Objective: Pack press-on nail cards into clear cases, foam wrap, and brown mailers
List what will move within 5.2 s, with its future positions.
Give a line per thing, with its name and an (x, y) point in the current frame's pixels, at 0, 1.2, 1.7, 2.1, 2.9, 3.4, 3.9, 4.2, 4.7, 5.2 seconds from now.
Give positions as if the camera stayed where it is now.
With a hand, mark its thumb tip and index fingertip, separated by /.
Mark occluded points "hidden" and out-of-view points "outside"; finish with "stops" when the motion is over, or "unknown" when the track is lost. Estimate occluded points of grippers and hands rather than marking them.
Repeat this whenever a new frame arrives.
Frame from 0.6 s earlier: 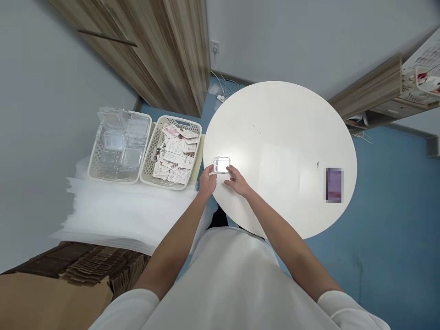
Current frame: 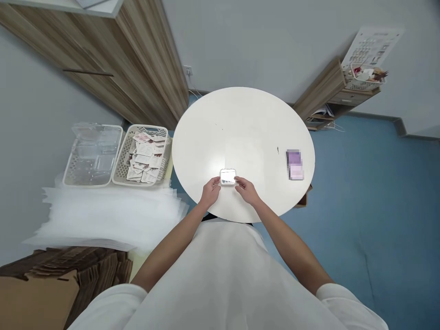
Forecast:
small clear case with press-on nails: (228, 177) (245, 199) (244, 200) (244, 204) hidden hidden hidden hidden hidden hidden
white foam wrap sheet: (245, 176) (245, 176) (244, 184) (245, 185) (244, 186) (244, 185) (245, 186) (244, 189) (245, 186) (244, 185)
left hand: (218, 189)/(221, 180) (236, 209)/(241, 200) (237, 212)/(241, 200) (237, 209)/(244, 205) (237, 200)/(238, 199) (233, 199)/(239, 193) (240, 214)/(245, 201) (242, 215)/(243, 207) (238, 197)/(237, 192) (229, 190)/(227, 188)
right hand: (237, 189)/(234, 179) (247, 208)/(244, 199) (246, 206)/(243, 201) (246, 213)/(244, 204) (254, 201)/(252, 197) (255, 200)/(252, 195) (248, 214)/(248, 204) (249, 216)/(249, 208) (250, 196)/(250, 194) (259, 193)/(258, 189)

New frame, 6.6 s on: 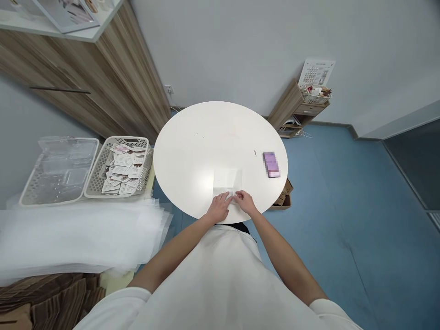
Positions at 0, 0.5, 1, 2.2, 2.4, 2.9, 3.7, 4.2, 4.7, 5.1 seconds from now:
white foam wrap sheet: (227, 187) (225, 185) (214, 190) (220, 187) (220, 185) (221, 190) (223, 190) (222, 190) (219, 188) (181, 170)
left hand: (227, 210)/(233, 197) (226, 213)/(230, 198) (209, 200)/(200, 196) (220, 204)/(223, 198) (222, 205)/(226, 195) (222, 209)/(223, 194) (218, 193)/(214, 187) (213, 196)/(210, 192) (212, 199)/(212, 189) (175, 184)/(173, 175)
right hand: (237, 197)/(236, 194) (234, 203)/(233, 190) (224, 205)/(223, 193) (225, 197)/(224, 194) (227, 200)/(225, 193) (226, 209)/(219, 195) (227, 190)/(229, 185) (233, 195)/(234, 187) (225, 192)/(223, 184) (183, 176)/(187, 170)

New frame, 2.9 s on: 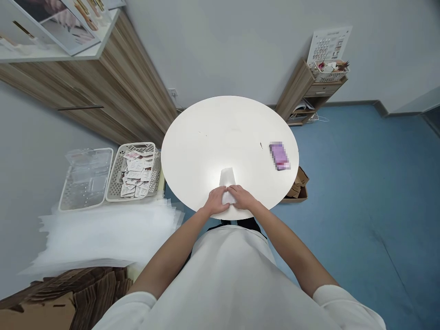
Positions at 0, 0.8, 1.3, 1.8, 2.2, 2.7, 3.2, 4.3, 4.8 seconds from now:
white foam wrap sheet: (228, 186) (229, 186) (229, 186) (225, 184) (187, 170) (177, 163) stops
brown cardboard mailer box: (36, 315) (36, 315) (36, 315) (36, 315) (36, 315) (36, 315) (36, 315) outside outside
left hand: (229, 205)/(230, 190) (224, 190)/(221, 184) (220, 192)/(217, 189) (219, 196)/(218, 186) (183, 184)/(180, 175) (176, 179)/(173, 170) (174, 187)/(172, 180) outside outside
right hand: (234, 205)/(226, 191) (234, 186)/(235, 181) (239, 191)/(241, 183) (232, 188)/(229, 181) (188, 176)/(193, 169) (178, 168)/(184, 164) (190, 170)/(190, 168) (49, 318)/(33, 310) (39, 311)/(40, 305)

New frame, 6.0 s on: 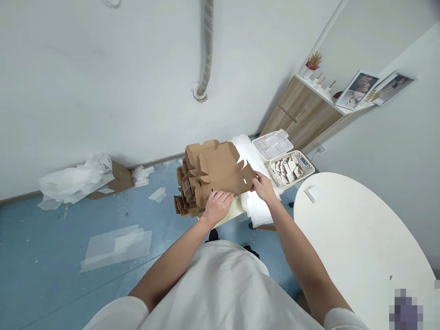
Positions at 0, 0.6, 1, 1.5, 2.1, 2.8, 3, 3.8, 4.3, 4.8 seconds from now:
brown cardboard mailer box: (221, 171) (287, 194) (342, 241) (343, 256) (343, 252) (338, 250) (337, 250) (332, 245) (329, 242) (326, 241)
left hand: (231, 200)/(234, 197) (267, 205)/(253, 185) (318, 232)/(316, 227) (324, 237)/(323, 232) (325, 245)/(328, 229) (325, 249)/(339, 243) (324, 250)/(344, 244) (310, 237)/(310, 217) (319, 237)/(319, 228) (313, 231)/(315, 225)
right hand: (254, 181)/(250, 176) (329, 222)/(321, 222) (385, 289)/(374, 278) (378, 307)/(368, 300) (379, 295)/(383, 301) (371, 269)/(366, 263) (371, 269)/(362, 263) (328, 271)/(348, 254) (323, 266)/(341, 250) (320, 267)/(339, 247)

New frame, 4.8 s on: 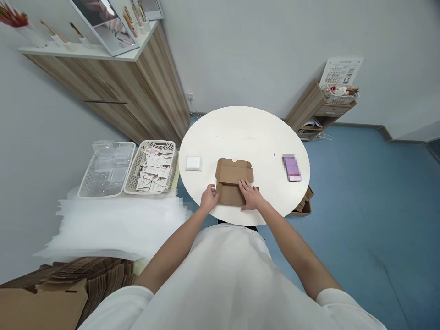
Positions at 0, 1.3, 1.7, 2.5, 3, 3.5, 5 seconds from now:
brown cardboard mailer box: (233, 184) (235, 184) (236, 183) (240, 182) (242, 182) (251, 171) (251, 169)
left hand: (217, 194)/(216, 187) (227, 207)/(224, 181) (230, 207)/(225, 181) (235, 205)/(223, 184) (232, 202)/(225, 192) (245, 192)/(236, 181) (188, 166)/(187, 162)
right hand: (242, 211)/(238, 182) (250, 199)/(260, 183) (255, 197)/(259, 189) (256, 197)/(256, 194) (256, 195)/(259, 189) (263, 186)/(262, 182) (200, 166)/(204, 161)

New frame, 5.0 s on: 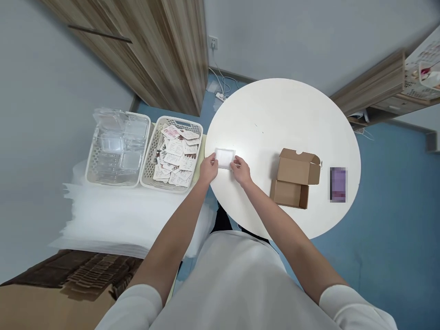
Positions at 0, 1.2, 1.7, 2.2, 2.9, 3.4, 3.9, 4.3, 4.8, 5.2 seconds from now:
white foam wrap sheet: (225, 159) (293, 193) (288, 192) (290, 195) (290, 195) hidden hidden hidden hidden hidden
brown cardboard mailer box: (294, 182) (294, 182) (294, 182) (294, 182) (291, 187) (286, 198) (275, 199) (276, 200) (279, 205) (280, 200)
left hand: (216, 161)/(214, 154) (284, 197)/(286, 191) (281, 201)/(282, 197) (272, 175)/(268, 168) (273, 184)/(276, 181) (278, 199)/(270, 194) (264, 204)/(256, 195) (257, 218)/(263, 201) (269, 212)/(265, 195) (270, 201)/(266, 185)
right hand: (231, 163)/(235, 156) (299, 202)/(297, 196) (290, 204)/(287, 197) (327, 180)/(315, 174) (330, 188)/(311, 185) (313, 208)/(306, 202) (295, 214)/(295, 205) (290, 221)/(294, 208) (299, 224)/(301, 207) (309, 211)/(298, 203)

